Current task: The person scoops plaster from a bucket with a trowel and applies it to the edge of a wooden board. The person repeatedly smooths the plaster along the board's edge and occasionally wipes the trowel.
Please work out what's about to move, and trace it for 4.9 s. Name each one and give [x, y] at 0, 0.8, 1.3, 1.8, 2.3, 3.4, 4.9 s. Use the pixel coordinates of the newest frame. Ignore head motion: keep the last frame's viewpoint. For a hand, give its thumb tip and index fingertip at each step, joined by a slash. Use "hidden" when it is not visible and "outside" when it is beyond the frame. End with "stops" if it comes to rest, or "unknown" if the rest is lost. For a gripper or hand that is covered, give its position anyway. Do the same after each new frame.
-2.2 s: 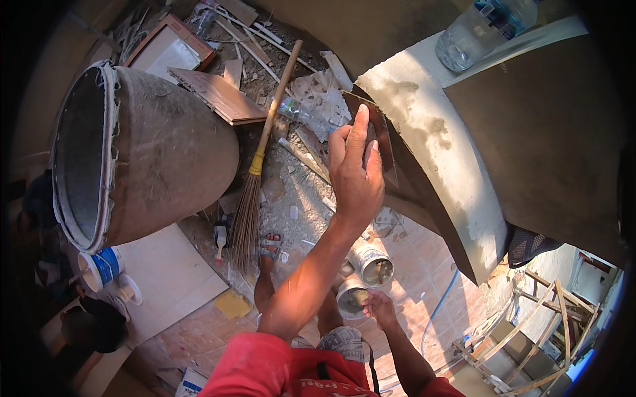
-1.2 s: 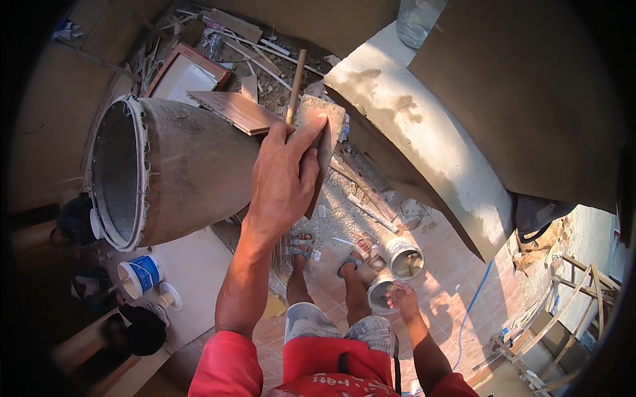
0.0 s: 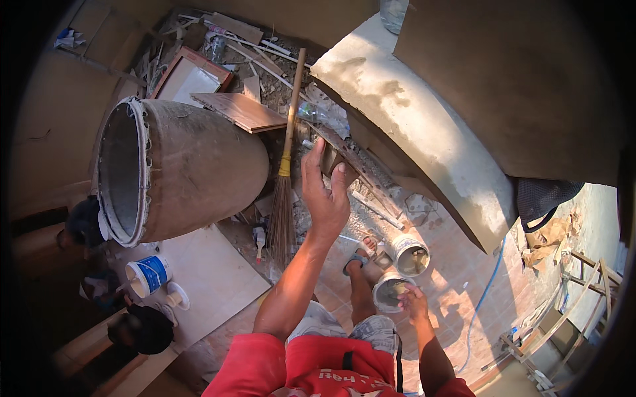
rectangular steel plastering trowel with wooden handle: [333, 161] [363, 146] [365, 148] [346, 112] [346, 111] [371, 127] [362, 178]
left hand: [338, 167]/[323, 139] [367, 159]/[358, 130] [366, 157]/[357, 128] [351, 126]/[336, 98] [351, 128]/[336, 95] [375, 142]/[359, 108] [365, 190]/[357, 157]

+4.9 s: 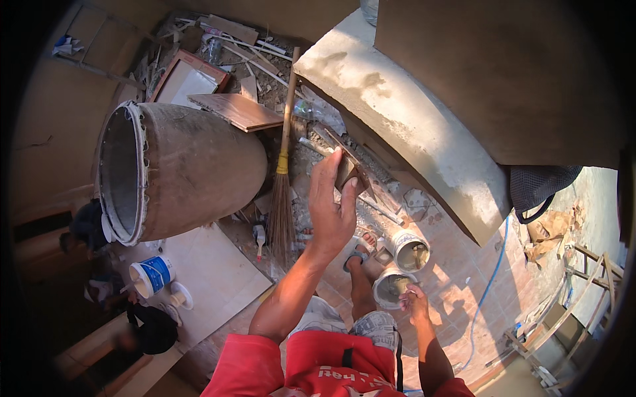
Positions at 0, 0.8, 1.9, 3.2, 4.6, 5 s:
rectangular steel plastering trowel with wooden handle: [348, 171] [367, 149] [350, 148] [307, 126] [369, 176] [396, 159]
left hand: [351, 182]/[342, 150] [369, 164]/[358, 134] [348, 155]/[341, 127] [304, 125]/[306, 105] [374, 190]/[361, 162] [393, 173]/[386, 144]

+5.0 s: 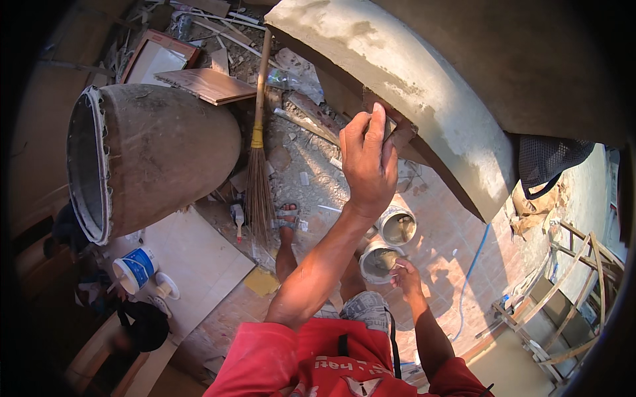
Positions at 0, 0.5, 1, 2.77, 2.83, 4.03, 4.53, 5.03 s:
rectangular steel plastering trowel with wooden handle: [389, 123] [403, 130] [414, 145] [447, 168] [445, 159] [412, 143] [400, 138] [378, 136]
left hand: [384, 140]/[377, 105] [397, 151]/[395, 114] [406, 167]/[406, 131] [438, 178]/[446, 154] [429, 167]/[434, 142] [409, 161]/[407, 129] [394, 157]/[392, 125] [375, 154]/[368, 122]

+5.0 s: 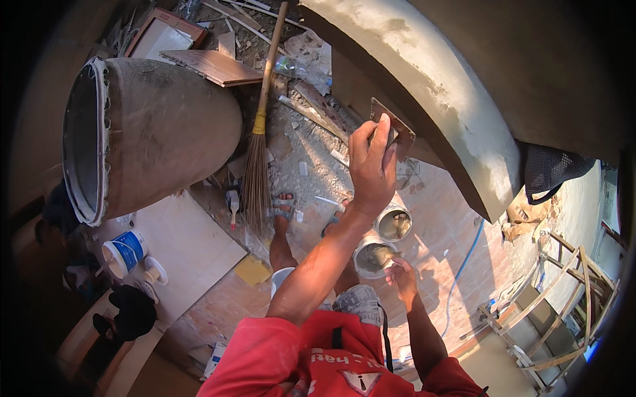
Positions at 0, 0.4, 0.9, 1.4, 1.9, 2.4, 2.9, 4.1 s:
rectangular steel plastering trowel with wooden handle: [392, 130] [373, 91] [343, 48] [290, 72] [359, 68] [296, 36] [447, 150] [405, 150]
left hand: [385, 148]/[384, 115] [371, 107]/[366, 72] [342, 68]/[332, 30] [291, 79]/[289, 40] [364, 74]/[365, 62] [303, 35]/[307, 7] [452, 164]/[459, 142] [403, 163]/[408, 135]
right hand: [396, 265]/[392, 259] [394, 265]/[392, 257] [392, 259]/[390, 252] [389, 255]/[387, 248] [390, 258]/[389, 251] [392, 256]/[390, 249] [389, 257]/[387, 250] [389, 267]/[386, 260]

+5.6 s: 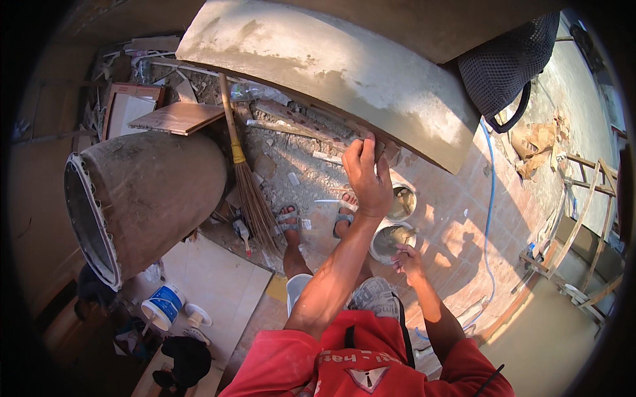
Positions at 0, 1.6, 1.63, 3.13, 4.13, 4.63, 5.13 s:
rectangular steel plastering trowel with wooden handle: [378, 148] [380, 253] [380, 255] [343, 103] [342, 97] [255, 74] [251, 67]
left hand: [379, 158]/[368, 133] [359, 266]/[371, 238] [358, 269]/[372, 238] [273, 233]/[272, 226] [256, 231]/[256, 226] [259, 232]/[259, 225] [262, 238]/[261, 232]
right hand: [400, 252]/[396, 247] [393, 247]/[359, 248] [396, 251]/[362, 250] [365, 126]/[364, 76] [365, 120]/[366, 67] [272, 88]/[259, 40] [258, 77]/[251, 30]

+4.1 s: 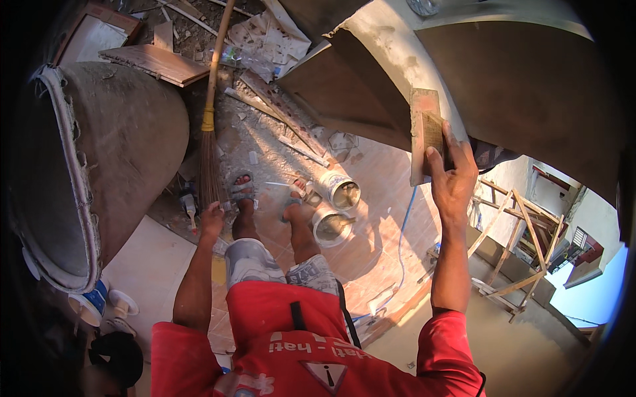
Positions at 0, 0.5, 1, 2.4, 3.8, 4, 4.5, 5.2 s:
rectangular steel plastering trowel with wooden handle: [426, 135] [402, 98] [410, 96] [407, 100] [384, 283] [381, 301] [343, 202] [386, 96]
left hand: [221, 210]/[218, 203] [222, 211]/[219, 203] [220, 217]/[217, 211] [212, 205]/[209, 197] [333, 301]/[335, 277] [375, 323]/[380, 300] [344, 206]/[334, 184] [374, 88]/[354, 45]
right hand: [439, 156]/[451, 129] [417, 120]/[427, 86] [420, 112]/[431, 78] [419, 116]/[430, 87] [393, 286]/[375, 293] [389, 293]/[367, 305] [321, 271]/[314, 266] [305, 281]/[295, 280]

